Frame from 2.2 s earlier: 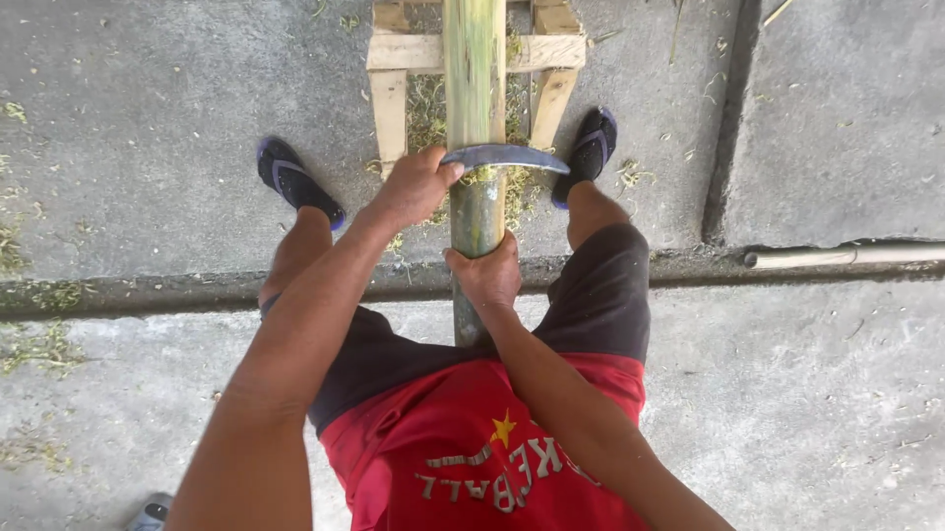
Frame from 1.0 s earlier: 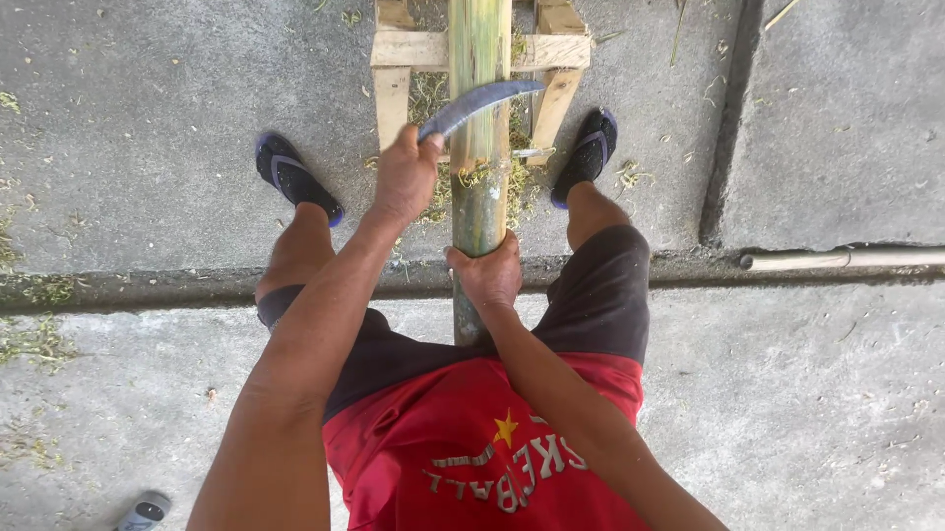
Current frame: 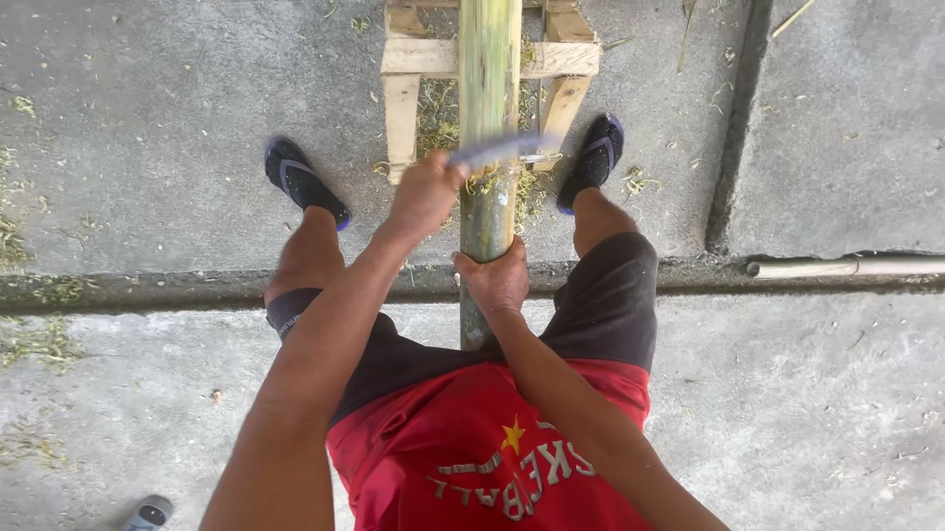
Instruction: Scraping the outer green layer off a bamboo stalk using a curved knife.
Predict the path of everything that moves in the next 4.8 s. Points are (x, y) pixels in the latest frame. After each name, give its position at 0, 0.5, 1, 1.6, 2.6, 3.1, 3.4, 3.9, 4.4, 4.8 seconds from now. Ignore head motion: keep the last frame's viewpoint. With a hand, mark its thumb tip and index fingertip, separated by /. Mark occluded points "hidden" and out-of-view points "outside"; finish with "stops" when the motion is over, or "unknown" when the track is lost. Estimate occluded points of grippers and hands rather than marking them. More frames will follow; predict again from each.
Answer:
curved knife: (481, 152) (474, 126) (479, 112) (470, 108) (493, 158) (484, 152) (463, 131) (473, 110) (481, 109) (478, 135)
left hand: (470, 170)/(463, 171) (448, 157)/(446, 168) (450, 136)/(448, 154) (452, 141)/(449, 155) (457, 164)/(453, 175) (462, 176)/(459, 191) (446, 159)/(447, 171) (457, 138)/(452, 154) (459, 141)/(460, 148) (458, 169)/(459, 174)

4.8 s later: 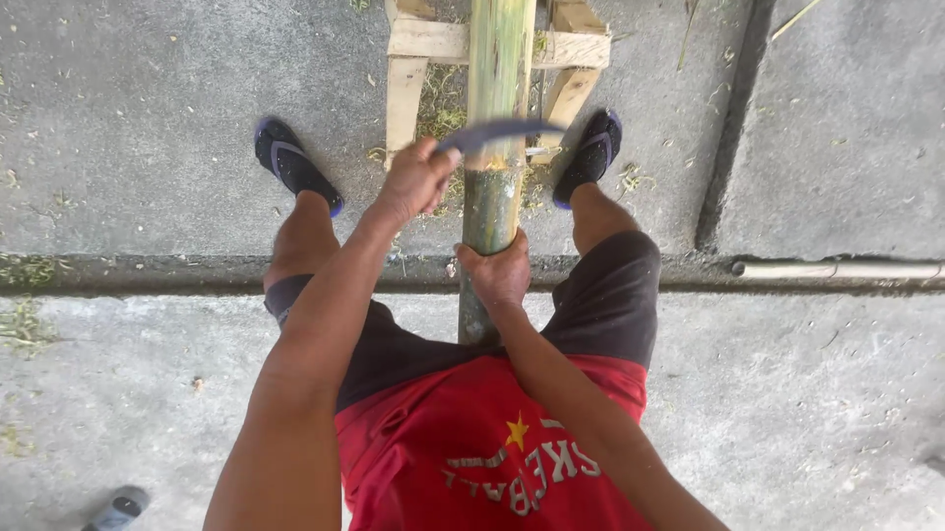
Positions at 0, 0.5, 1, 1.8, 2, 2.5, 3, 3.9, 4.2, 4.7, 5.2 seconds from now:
curved knife: (481, 133) (474, 132) (480, 130) (505, 156) (489, 139) (479, 121) (496, 152) (438, 132) (369, 222) (367, 201) (376, 193)
thick green bamboo stalk: (495, 148) (495, 148) (500, 143) (496, 132) (497, 124) (499, 138) (501, 127) (502, 128) (500, 122) (502, 123) (488, 127)
left hand: (461, 167)/(461, 171) (444, 142)/(445, 152) (451, 136)/(448, 144) (470, 160)/(463, 172) (453, 145)/(452, 156) (454, 143)/(454, 151) (473, 159)/(468, 171) (421, 167)/(423, 177) (371, 253)/(376, 265) (374, 234)/(378, 244) (379, 225)/(382, 239)
right hand: (459, 247)/(511, 228) (458, 250)/(512, 228) (461, 248)/(516, 227) (460, 251)/(513, 230) (461, 252)/(516, 230) (463, 245)/(517, 224) (461, 245)/(519, 225) (464, 238)/(519, 219) (471, 217)/(513, 217) (521, 184)/(563, 142) (481, 230)/(482, 186)

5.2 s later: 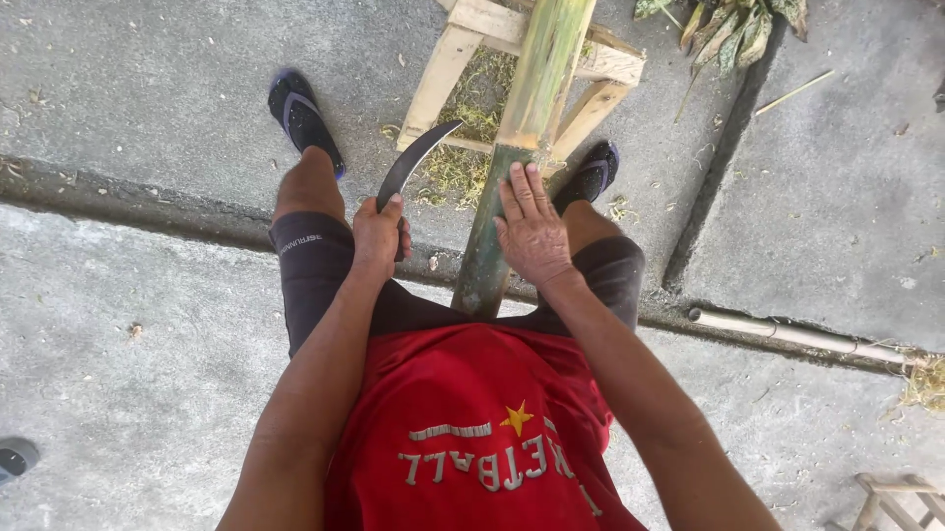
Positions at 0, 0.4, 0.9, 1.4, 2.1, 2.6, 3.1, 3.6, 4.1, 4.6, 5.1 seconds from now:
curved knife: (403, 165) (408, 171) (417, 169) (422, 155) (433, 172) (427, 178) (442, 192) (444, 185) (438, 161) (433, 152) (435, 140)
thick green bamboo stalk: (524, 125) (532, 127) (542, 121) (545, 98) (557, 82) (548, 78) (539, 79) (546, 66) (546, 83) (543, 85) (555, 79)
left hand: (399, 196)/(398, 211) (406, 202)/(403, 210) (412, 201)/(409, 210) (410, 200)/(409, 208) (422, 222)/(416, 224) (423, 218)/(421, 222) (437, 220)/(435, 225) (437, 219)/(434, 223) (433, 196)/(430, 200) (426, 190)/(424, 194) (426, 185)/(424, 191)
right hand: (496, 220)/(506, 178) (492, 263)/(501, 229) (527, 246)/(526, 235) (509, 241)/(519, 226) (493, 230)/(513, 215) (510, 214)/(505, 191) (487, 203)/(506, 175) (486, 198)/(500, 175) (491, 197)/(508, 179) (490, 199)/(509, 177) (486, 214)/(526, 208)

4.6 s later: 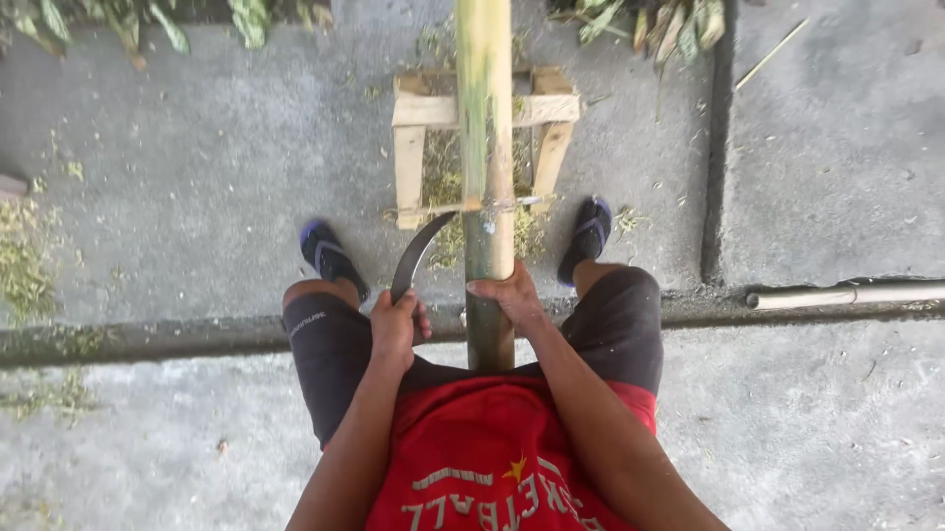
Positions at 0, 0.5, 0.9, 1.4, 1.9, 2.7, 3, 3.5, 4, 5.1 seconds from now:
curved knife: (412, 255) (408, 247) (410, 243) (451, 254) (477, 121) (476, 130) (477, 146) (469, 216) (479, 98) (476, 220)
left hand: (414, 290)/(413, 294) (410, 288)/(409, 294) (405, 294)/(408, 294) (427, 277)/(427, 293) (458, 133)/(450, 147) (461, 142)/(447, 152) (461, 153)/(447, 167) (454, 225)/(438, 234) (463, 96)/(454, 102) (459, 228)/(446, 235)
right hand: (471, 286)/(490, 257) (474, 298)/(516, 279) (464, 300)/(507, 289) (525, 229)/(535, 206) (529, 116)/(534, 105) (527, 127)/(529, 117) (526, 144)/(529, 142) (512, 205)/(515, 202) (526, 89)/(531, 97) (517, 216)/(526, 212)

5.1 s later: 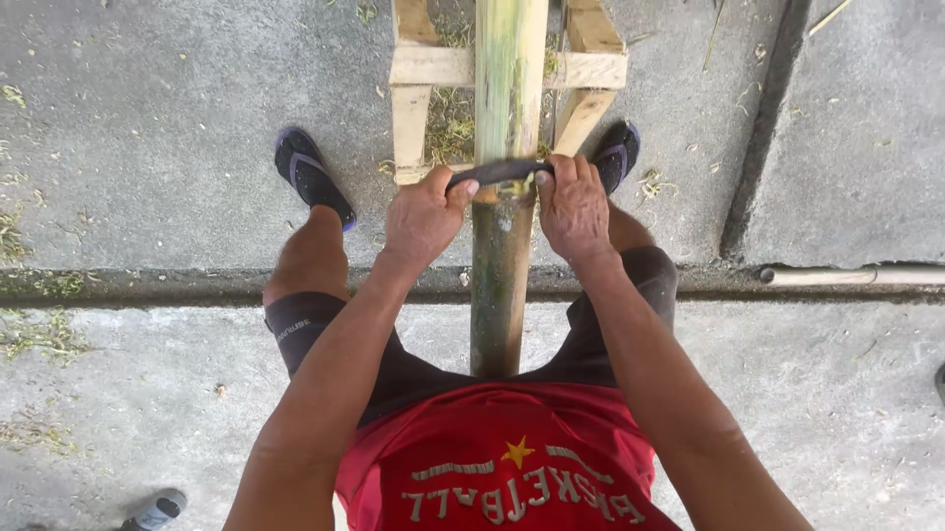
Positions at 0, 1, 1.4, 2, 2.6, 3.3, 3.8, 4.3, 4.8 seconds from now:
curved knife: (493, 171) (482, 154) (489, 102) (492, 59) (484, 117) (488, 135) (490, 159) (493, 146) (483, 61)
left hand: (472, 182)/(456, 189) (463, 162)/(444, 173) (464, 112)/(451, 130) (468, 71)/(456, 88) (462, 128)/(450, 147) (466, 146)/(454, 161) (467, 167)/(450, 169) (474, 152)/(462, 171) (462, 74)/(446, 89)
right hand: (543, 169)/(554, 160) (539, 148)/(548, 136) (550, 92)/(560, 95) (550, 71)/(557, 77) (540, 115)/(551, 114) (542, 133)/(551, 136) (551, 142)/(559, 132) (550, 146)/(552, 154) (543, 47)/(545, 64)

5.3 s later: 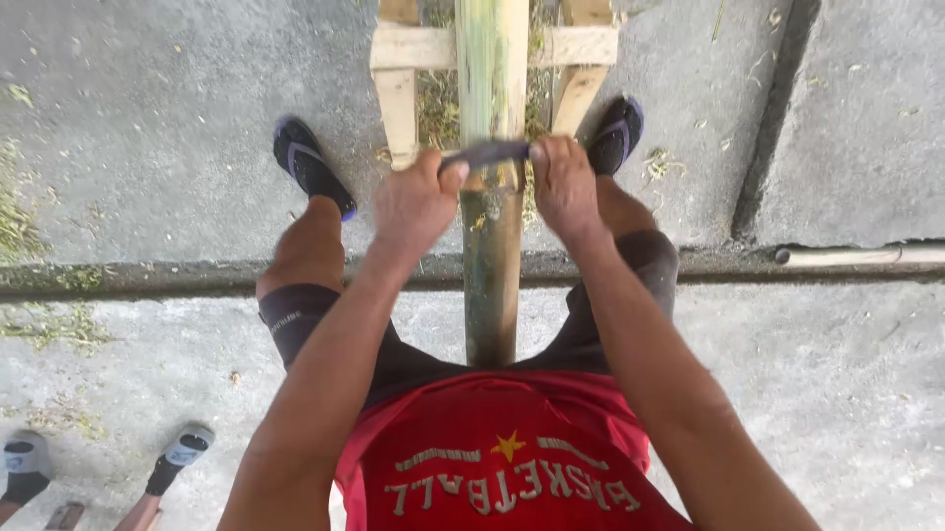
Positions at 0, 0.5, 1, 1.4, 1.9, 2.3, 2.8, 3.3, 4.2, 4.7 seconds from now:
curved knife: (484, 153) (478, 46) (478, 130) (484, 116) (486, 82) (484, 169) (489, 53) (480, 63) (477, 124) (482, 148)
left hand: (457, 159)/(447, 173) (455, 57)/(445, 63) (457, 140)/(442, 154) (462, 128)/(447, 144) (463, 88)/(450, 105) (462, 182)/(454, 194) (467, 68)/(456, 84) (458, 97)/(446, 108) (451, 147)/(447, 160) (462, 165)/(447, 175)
right hand: (536, 144)/(539, 149) (547, 30)/(550, 41) (539, 126)/(546, 132) (558, 109)/(560, 117) (556, 67)/(565, 76) (549, 161)/(553, 162) (562, 33)/(569, 45) (549, 46)/(557, 54) (541, 110)/(548, 114) (547, 138)/(551, 146)

